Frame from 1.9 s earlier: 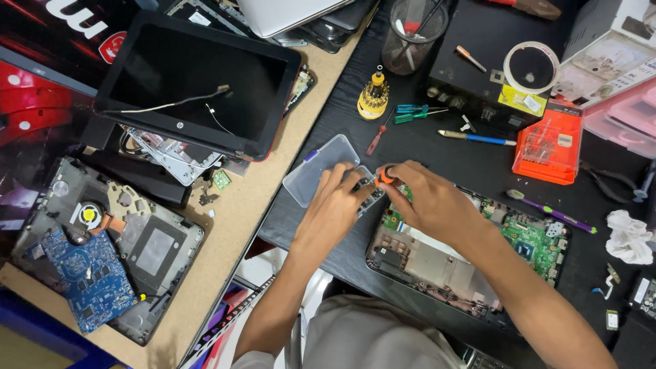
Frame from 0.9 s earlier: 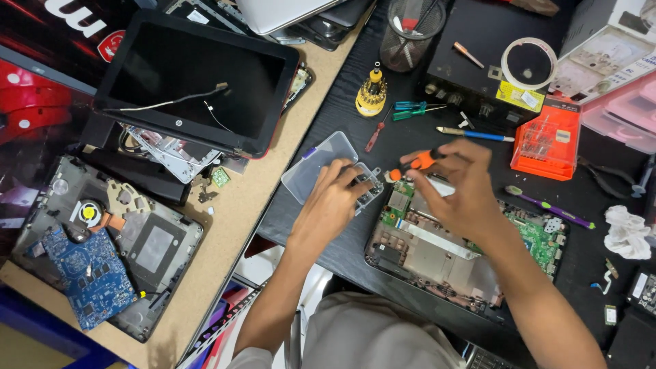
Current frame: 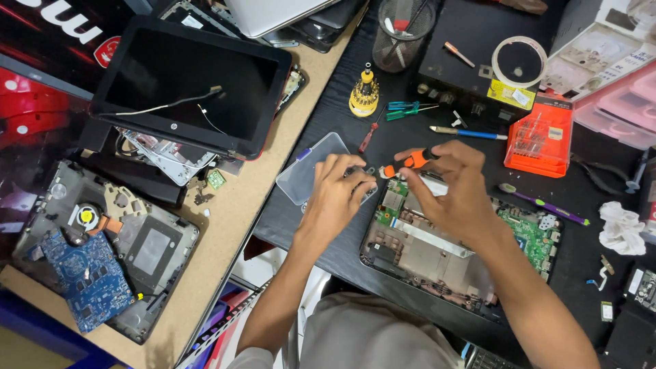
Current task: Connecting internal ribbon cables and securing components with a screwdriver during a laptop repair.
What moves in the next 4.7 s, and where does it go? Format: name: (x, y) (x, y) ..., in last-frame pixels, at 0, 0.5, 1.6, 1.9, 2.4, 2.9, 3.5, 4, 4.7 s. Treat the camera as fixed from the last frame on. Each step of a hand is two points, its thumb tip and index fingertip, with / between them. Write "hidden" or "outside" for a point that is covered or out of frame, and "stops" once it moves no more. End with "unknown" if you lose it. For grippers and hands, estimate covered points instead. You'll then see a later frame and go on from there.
orange and black screwdriver: (408, 163) (386, 167) (381, 168) (401, 161) (413, 154) (417, 154) (469, 162) (537, 189) (584, 217)
left hand: (373, 185)/(371, 184) (354, 196)/(361, 190) (350, 194)/(361, 189) (356, 191)/(364, 183) (370, 189)/(369, 183) (369, 190)/(367, 187) (437, 195)/(437, 183) (491, 208)/(497, 208) (513, 223)/(512, 217)
right hand: (402, 175)/(432, 150) (390, 181)/(402, 160) (383, 182)/(390, 161) (396, 173)/(424, 144) (409, 159)/(440, 131) (413, 159)/(448, 129) (483, 161)/(503, 146) (550, 191)/(583, 176) (589, 223)/(646, 222)

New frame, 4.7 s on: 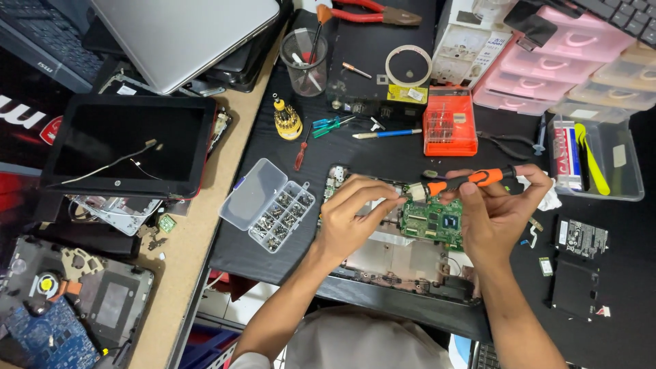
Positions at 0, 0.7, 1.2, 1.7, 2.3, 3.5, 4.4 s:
orange and black screwdriver: (464, 181) (467, 188) (474, 195) (478, 198) (479, 202) (483, 173) (470, 186)
left hand: (402, 200)/(396, 195) (407, 208)/(398, 195) (402, 203)/(401, 201) (404, 207)/(403, 200) (405, 204)/(404, 200) (398, 214)/(414, 209) (409, 225)/(428, 217)
right hand: (468, 186)/(509, 174) (476, 191)/(519, 182) (482, 199)/(529, 199) (483, 203)/(532, 202) (483, 203)/(535, 205) (479, 181)/(522, 166) (464, 188)/(491, 170)

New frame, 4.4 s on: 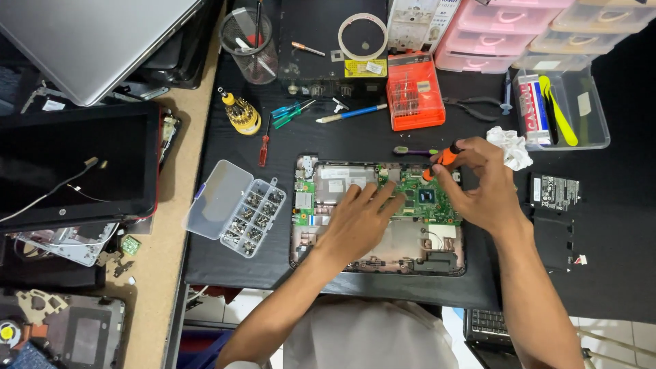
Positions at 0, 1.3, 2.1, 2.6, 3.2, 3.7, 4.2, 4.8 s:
orange and black screwdriver: (440, 162) (393, 160) (382, 171) stops
left hand: (385, 209)/(403, 199) (356, 199)/(375, 193) stops
right hand: (434, 164)/(458, 142) (390, 169)/(404, 143) (390, 173)/(385, 166) (384, 176)/(383, 162) (392, 171)/(394, 168) (393, 175)/(399, 177) (391, 179)/(389, 173) (386, 166)/(398, 173)

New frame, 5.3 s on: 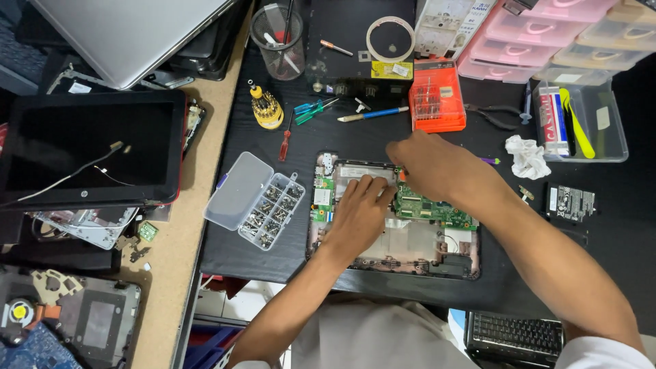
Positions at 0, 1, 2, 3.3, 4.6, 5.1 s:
orange and black screwdriver: (401, 175) (418, 205) (312, 170) (285, 172) (345, 152) (406, 170)
left hand: (380, 200)/(393, 194) (369, 213)/(370, 200) (278, 204)/(286, 195) (275, 207)/(288, 197) (272, 207)/(282, 196) (335, 218)/(327, 187)
right hand: (409, 173)/(421, 178) (406, 211)/(402, 205) (308, 173)/(305, 165) (278, 182)/(281, 174) (341, 154)/(340, 152) (419, 163)/(410, 170)

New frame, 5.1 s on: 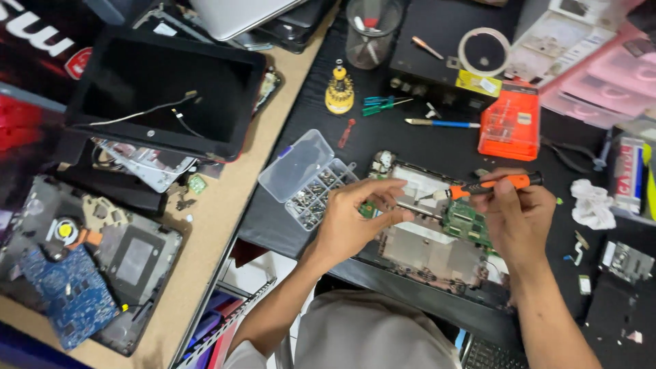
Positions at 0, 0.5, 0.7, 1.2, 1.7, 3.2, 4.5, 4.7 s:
orange and black screwdriver: (483, 187) (518, 210) (518, 212) (517, 218) (517, 220) (508, 211) (403, 173) (390, 167)
small metal screw: hidden (452, 221) (455, 221) (454, 221) (464, 227) hidden hidden hidden
left hand: (408, 217)/(405, 184) (456, 237)/(451, 223) (459, 238)/(454, 226) (463, 238)/(460, 222) (470, 245)/(468, 228) (434, 203)/(440, 203) (350, 183)/(350, 171) (350, 176)/(352, 173)
right hand: (502, 183)/(484, 187) (540, 208)/(513, 205) (539, 208)/(514, 212) (537, 216)/(516, 211) (536, 223)/(517, 214) (510, 218)/(506, 209) (398, 182)/(394, 169) (387, 174)/(383, 160)

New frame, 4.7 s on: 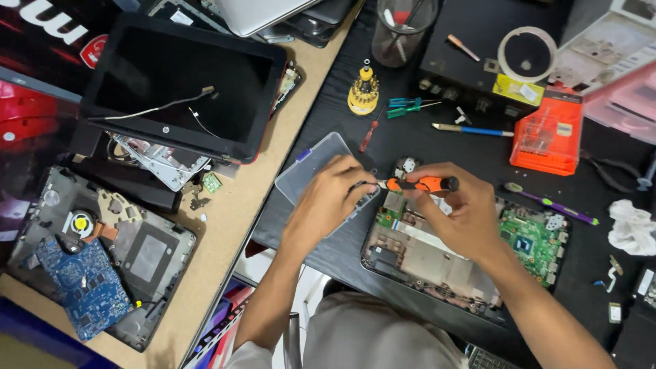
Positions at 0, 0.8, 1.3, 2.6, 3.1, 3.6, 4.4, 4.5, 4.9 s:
orange and black screwdriver: (418, 184) (405, 172) (383, 171) (397, 164) (392, 166) (379, 174) stops
left hand: (372, 188)/(374, 184) (360, 187)/(366, 185) (356, 192)/(362, 197) (369, 186)/(372, 179) (365, 190)/(363, 189) (364, 193)/(362, 193) (360, 198)/(360, 196) stops
right hand: (414, 191)/(411, 176) (402, 179)/(395, 170) (378, 182)/(371, 174) (392, 170)/(389, 157) (385, 179)/(380, 165) (370, 186)/(369, 173) stops

